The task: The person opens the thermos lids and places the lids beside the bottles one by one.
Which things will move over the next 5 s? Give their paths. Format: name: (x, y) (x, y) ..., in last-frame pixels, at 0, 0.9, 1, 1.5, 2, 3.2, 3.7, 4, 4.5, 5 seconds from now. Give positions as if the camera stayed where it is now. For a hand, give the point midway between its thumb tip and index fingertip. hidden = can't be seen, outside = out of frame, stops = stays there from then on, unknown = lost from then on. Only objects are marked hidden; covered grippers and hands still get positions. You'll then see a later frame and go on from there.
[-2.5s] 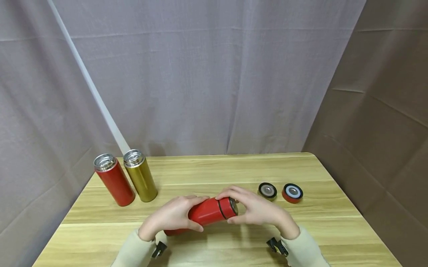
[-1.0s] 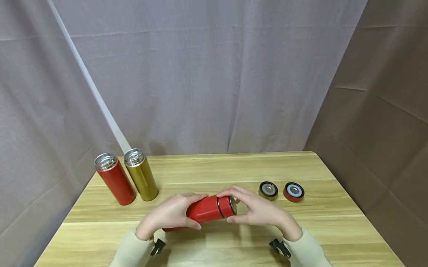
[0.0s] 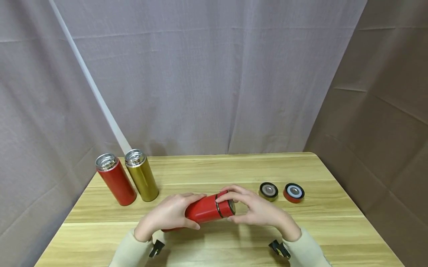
right hand: (229, 209) (230, 206) (231, 208) (230, 199) (231, 206) stops

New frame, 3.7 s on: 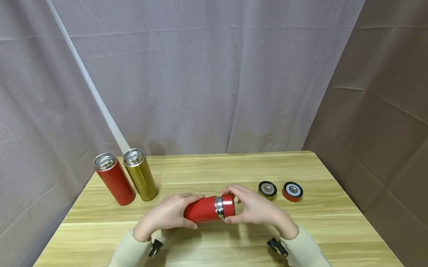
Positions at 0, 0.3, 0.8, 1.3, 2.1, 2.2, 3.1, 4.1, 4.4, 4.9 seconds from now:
red thermos bottle: (191, 212) (192, 212) (192, 211) (191, 211) (190, 213) (190, 213) (190, 213) (187, 214) (181, 213) (177, 206)
red thermos lid: (228, 205) (228, 205) (229, 204) (228, 204) (229, 206) (229, 206) (228, 207) (227, 207) (236, 198) (244, 187)
left hand: (209, 211) (209, 210) (209, 210) (209, 209) (208, 211) (208, 211) (208, 211) (204, 213) (198, 210) (193, 203)
right hand: (230, 207) (230, 207) (230, 206) (231, 207) (231, 209) (231, 209) (231, 209) (230, 209) (240, 201) (247, 187)

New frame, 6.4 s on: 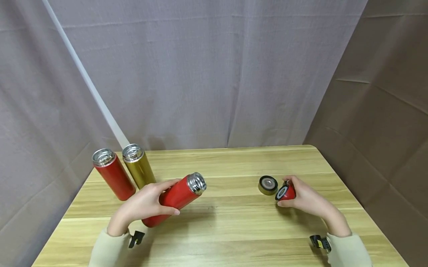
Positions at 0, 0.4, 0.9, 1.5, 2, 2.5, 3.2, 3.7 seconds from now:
red thermos bottle: (174, 200) (173, 200) (172, 200) (166, 197) (150, 193) (139, 195) (133, 198) (127, 199)
red thermos lid: (286, 194) (284, 197) (283, 200) (284, 202) (287, 205) stops
left hand: (190, 196) (189, 197) (188, 196) (180, 191) (162, 189) (150, 188) (142, 192) (137, 198)
right hand: (286, 190) (285, 196) (284, 199) (285, 199) (288, 203) stops

